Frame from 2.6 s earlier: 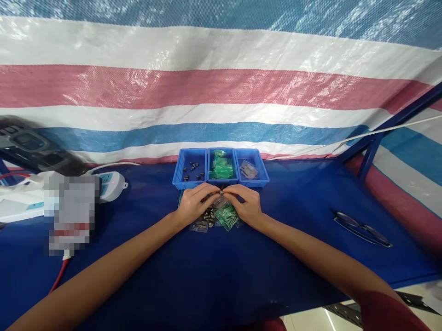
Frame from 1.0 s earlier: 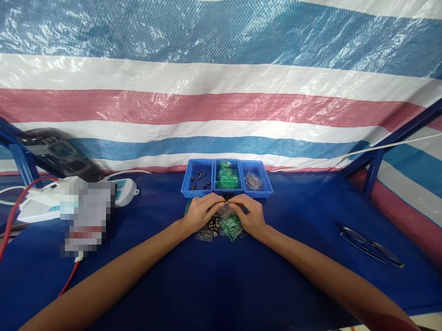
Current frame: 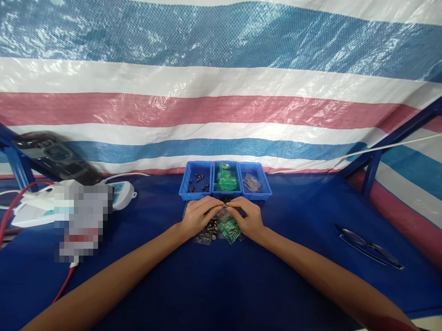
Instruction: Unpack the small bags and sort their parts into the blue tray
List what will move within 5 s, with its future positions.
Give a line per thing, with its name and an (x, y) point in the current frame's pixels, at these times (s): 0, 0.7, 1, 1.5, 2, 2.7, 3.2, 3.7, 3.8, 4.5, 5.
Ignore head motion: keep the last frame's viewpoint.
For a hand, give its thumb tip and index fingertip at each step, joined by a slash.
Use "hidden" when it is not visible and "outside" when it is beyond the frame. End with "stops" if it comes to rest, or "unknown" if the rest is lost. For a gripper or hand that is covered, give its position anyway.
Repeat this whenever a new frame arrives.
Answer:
left hand: (219, 208)/(223, 205) (219, 210)/(225, 207) (221, 210)/(225, 202) (220, 208)/(224, 203) (217, 205)/(219, 199) (210, 202)/(214, 207) (218, 203)/(222, 201) (220, 205)/(222, 202) (220, 205)/(222, 202) (221, 207)/(222, 204) (221, 209)/(223, 205)

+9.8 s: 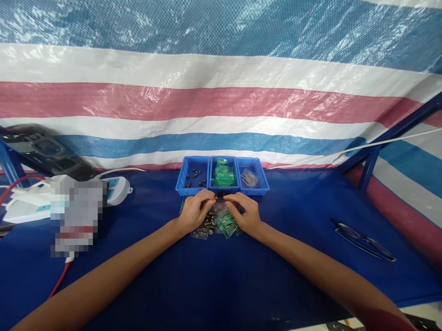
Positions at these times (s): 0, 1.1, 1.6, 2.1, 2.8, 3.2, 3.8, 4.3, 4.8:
small black metal part: hidden hidden hidden (222, 201) (223, 202) (220, 201) (220, 202) (220, 202) (204, 174)
left hand: (213, 201)/(214, 200) (218, 206)/(218, 200) (218, 207)/(218, 201) (220, 209)/(221, 199) (220, 208)/(222, 202) (217, 206)/(218, 200) (218, 206)/(219, 200) (217, 206)/(219, 200) (203, 181)/(203, 174)

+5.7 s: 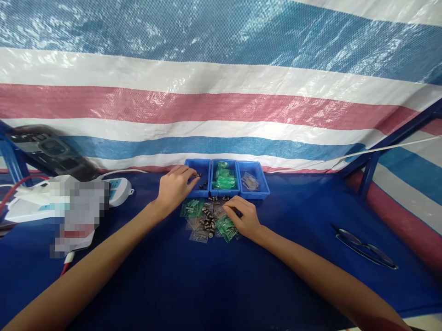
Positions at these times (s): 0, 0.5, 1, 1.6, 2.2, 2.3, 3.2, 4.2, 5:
left hand: (198, 177)/(195, 176) (195, 176)/(196, 176) (208, 192)/(210, 194) (203, 210)/(205, 211) (201, 209)/(205, 211) (202, 208)/(205, 211) (219, 207)/(224, 203) stops

